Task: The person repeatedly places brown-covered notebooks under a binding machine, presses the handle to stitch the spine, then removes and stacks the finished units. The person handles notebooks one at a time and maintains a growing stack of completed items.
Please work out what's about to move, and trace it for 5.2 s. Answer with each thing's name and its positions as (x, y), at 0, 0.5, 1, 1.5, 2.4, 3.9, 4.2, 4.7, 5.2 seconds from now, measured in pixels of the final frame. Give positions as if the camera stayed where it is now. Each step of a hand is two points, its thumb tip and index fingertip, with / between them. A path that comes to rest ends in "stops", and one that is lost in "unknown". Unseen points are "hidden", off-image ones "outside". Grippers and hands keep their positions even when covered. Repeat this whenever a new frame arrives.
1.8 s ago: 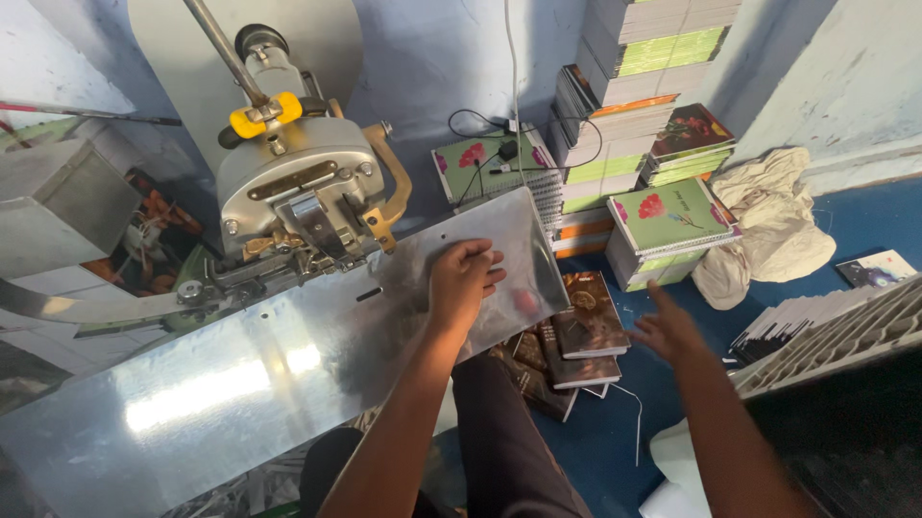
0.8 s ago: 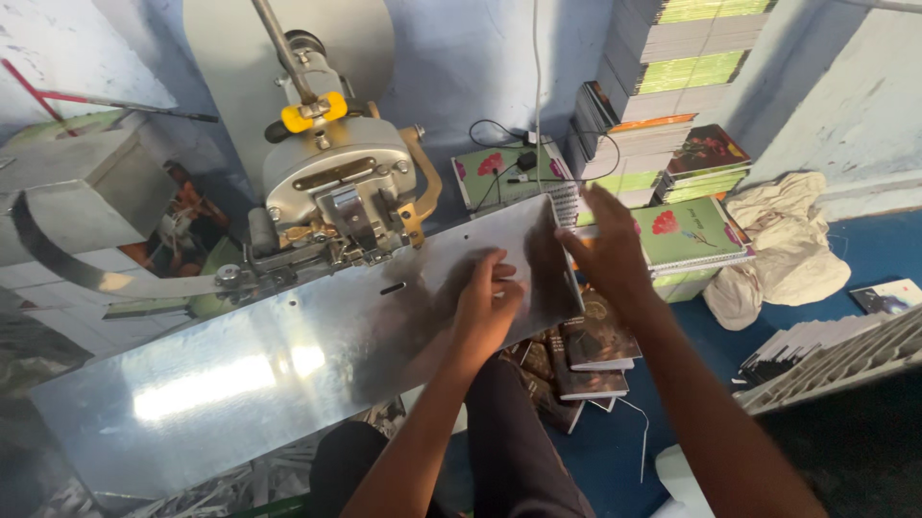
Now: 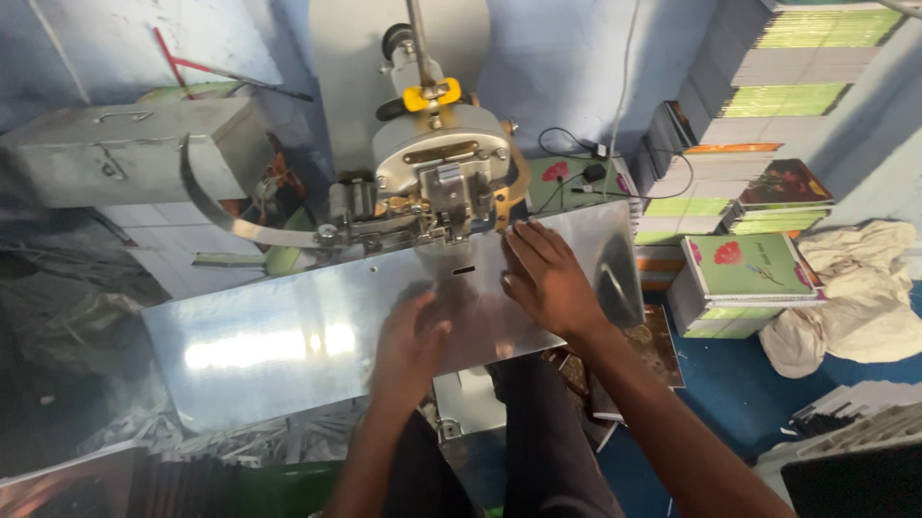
brown-covered notebook: (69, 492) (69, 492) (69, 492) outside outside outside (156, 485) (229, 419) (248, 406)
left hand: (446, 324)/(430, 293) (355, 350)/(330, 322) (245, 421)/(210, 400) (190, 451)/(145, 443) (197, 454)/(173, 436) (330, 459)/(322, 409) (381, 443)/(345, 395) (231, 356)/(181, 325) (240, 363)/(214, 342)
right hand: (509, 280)/(512, 233) (482, 262)/(504, 217) (486, 261)/(509, 216) (489, 259)/(511, 211) (491, 259)/(513, 211) (308, 387)/(304, 393) (339, 370)/(329, 365) (398, 331)/(387, 323) (410, 328)/(401, 317)

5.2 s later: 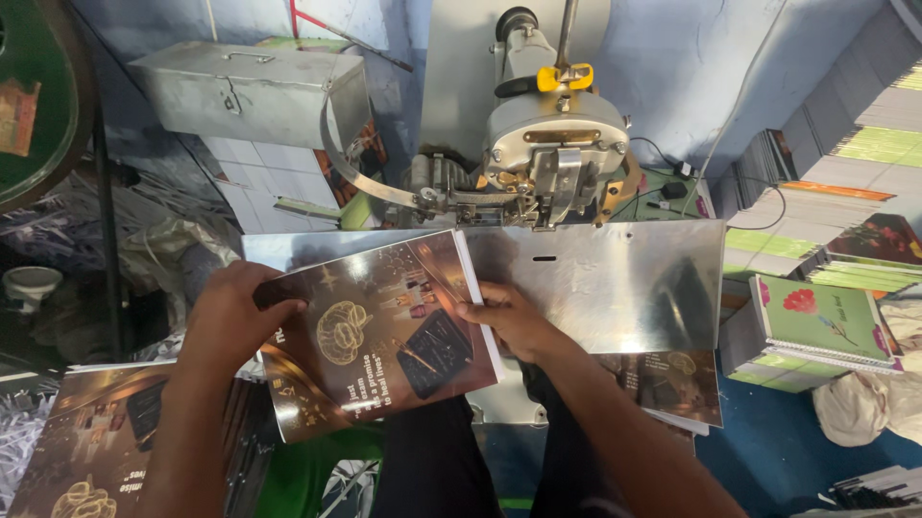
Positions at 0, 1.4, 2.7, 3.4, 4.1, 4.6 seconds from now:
brown-covered notebook: (377, 334) (339, 323) (270, 282) (310, 292) (355, 297) (370, 299)
left hand: (301, 306)/(281, 281) (272, 366)/(272, 351) (38, 338)/(151, 338) (186, 277)/(193, 266) (268, 257)/(261, 257) (283, 256)/(268, 258)
right hand: (460, 310)/(451, 297) (437, 292)/(431, 267) (380, 337)/(386, 334) (413, 279)/(410, 283) (436, 250)/(449, 269) (450, 251)/(465, 271)

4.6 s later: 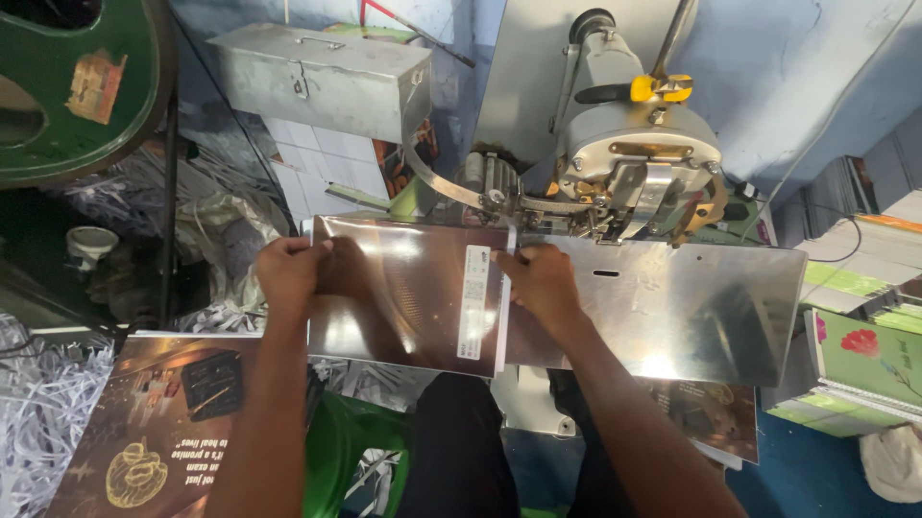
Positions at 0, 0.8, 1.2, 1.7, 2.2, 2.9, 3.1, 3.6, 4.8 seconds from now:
brown-covered notebook: (408, 295) (459, 299) (496, 301) (515, 300) (533, 303) (532, 308) (533, 306) (535, 308) (593, 313)
left hand: (327, 242)/(312, 243) (379, 248)/(372, 255) (412, 254)/(399, 259) (433, 254)/(420, 261) (450, 257)/(433, 262) (449, 259)/(431, 262) (448, 257)/(426, 250) (450, 265)/(451, 248) (505, 267)/(505, 254)
right hand: (495, 256)/(508, 277) (552, 258)/(563, 282) (587, 258)/(599, 280) (609, 263)/(634, 267) (623, 272)/(630, 233) (625, 285)/(630, 236) (624, 283)/(630, 234) (620, 278)/(634, 237) (680, 278)/(693, 240)

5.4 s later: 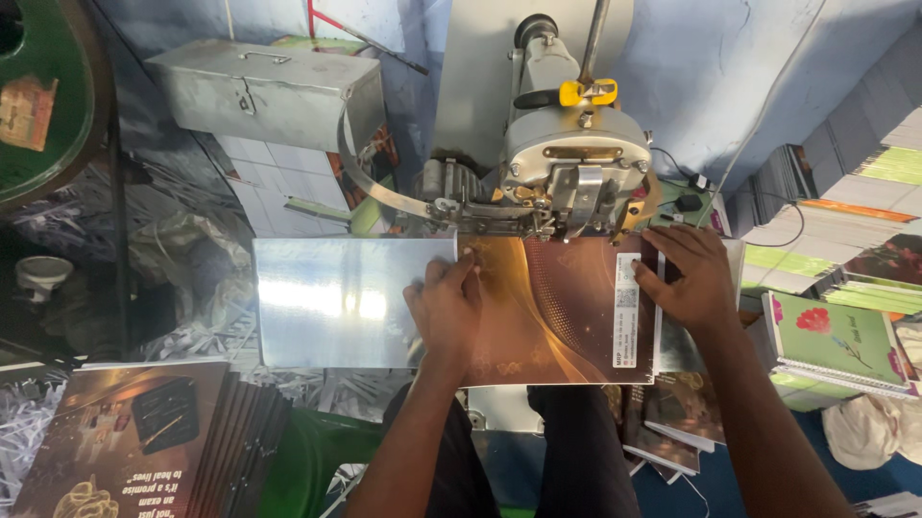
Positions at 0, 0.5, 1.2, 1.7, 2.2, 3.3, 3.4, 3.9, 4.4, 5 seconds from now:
brown-covered notebook: (558, 311) (560, 311) (588, 311) (619, 312) (628, 314) (628, 314) (629, 314) (636, 314) (704, 312) (804, 259)
left hand: (473, 269)/(471, 257) (475, 272)/(475, 257) (500, 276)/(502, 260) (529, 285)/(527, 260) (531, 285)/(537, 261) (538, 286)/(542, 261) (538, 289)/(542, 263) (546, 299)/(551, 267) (592, 315)/(593, 294) (653, 325)/(653, 303)
right hand: (636, 269)/(647, 232) (613, 261)/(640, 240) (551, 268)/(574, 234) (575, 267)/(600, 233) (582, 273)/(583, 233) (590, 271)/(591, 243) (599, 271)/(607, 251) (651, 286)/(640, 234) (722, 276)/(720, 237) (882, 278)/(910, 260)

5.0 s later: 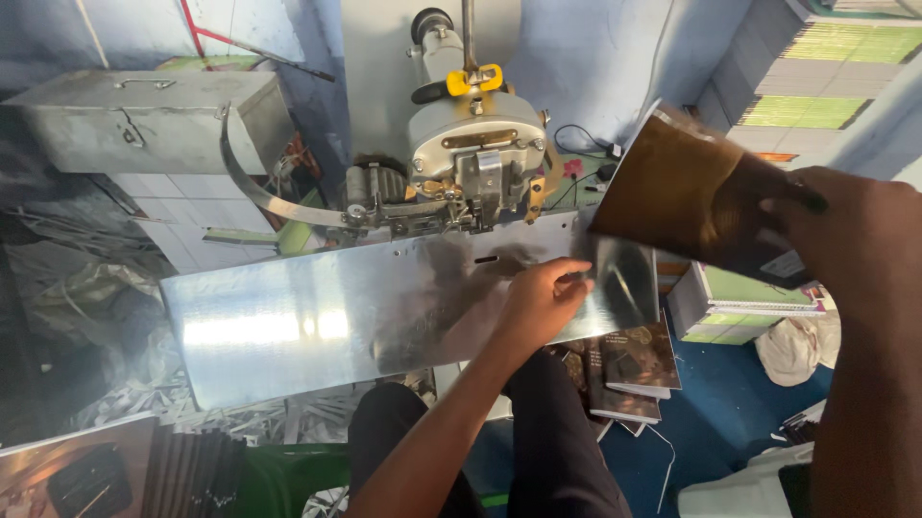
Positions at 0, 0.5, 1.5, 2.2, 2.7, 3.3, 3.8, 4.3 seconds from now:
brown-covered notebook: (706, 201) (700, 167) (653, 228) (646, 249) (733, 228) (724, 286) (658, 314) (654, 357)
left hand: (591, 287)/(588, 266) (598, 280)/(601, 263) (576, 238)/(583, 254) (569, 241)/(573, 257) (574, 251)/(577, 253) (572, 260)/(571, 256) (572, 274)/(568, 258) (568, 275)/(565, 259)
right hand: (769, 207)/(788, 187) (716, 209)/(711, 195) (633, 279)/(641, 258) (687, 323)/(678, 321) (755, 317)/(758, 308) (729, 342)/(733, 336) (686, 350)/(682, 369) (725, 318)/(719, 338)

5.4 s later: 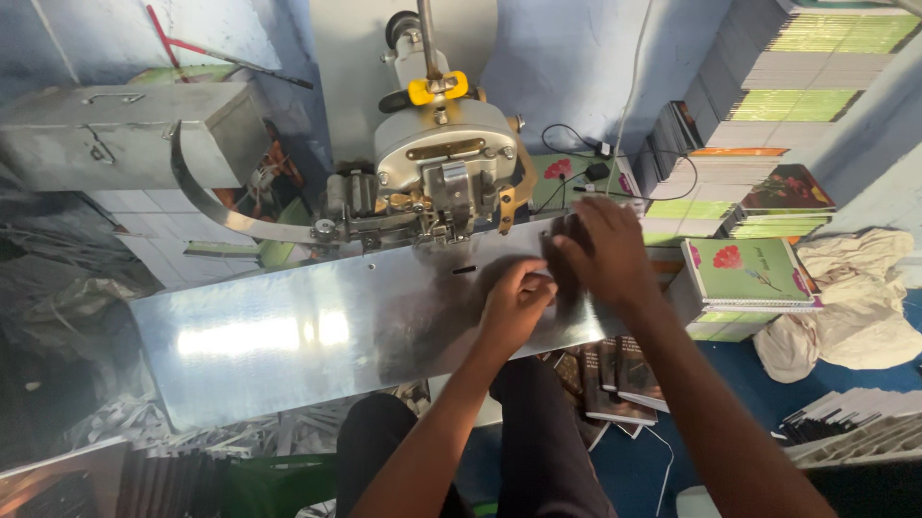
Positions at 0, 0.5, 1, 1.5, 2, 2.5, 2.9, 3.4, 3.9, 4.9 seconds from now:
brown-covered notebook: (60, 488) (60, 488) (60, 488) (60, 488) outside outside outside outside outside (269, 399)
left hand: (552, 288)/(546, 265) (470, 307)/(464, 285) (359, 334)/(342, 311) (238, 404)/(206, 385) (202, 450)/(123, 464) (191, 474)/(159, 450) (223, 473)/(208, 441) (243, 487)/(235, 453) (291, 488)/(285, 447) (244, 368)/(246, 347)
right hand: (559, 243)/(577, 202) (487, 264)/(499, 217) (471, 259)/(496, 212) (476, 257)/(498, 210) (478, 257)/(499, 210) (479, 255)/(500, 210) (475, 262)/(483, 231) (286, 401)/(286, 397) (282, 416)/(280, 407) (423, 330)/(407, 314)

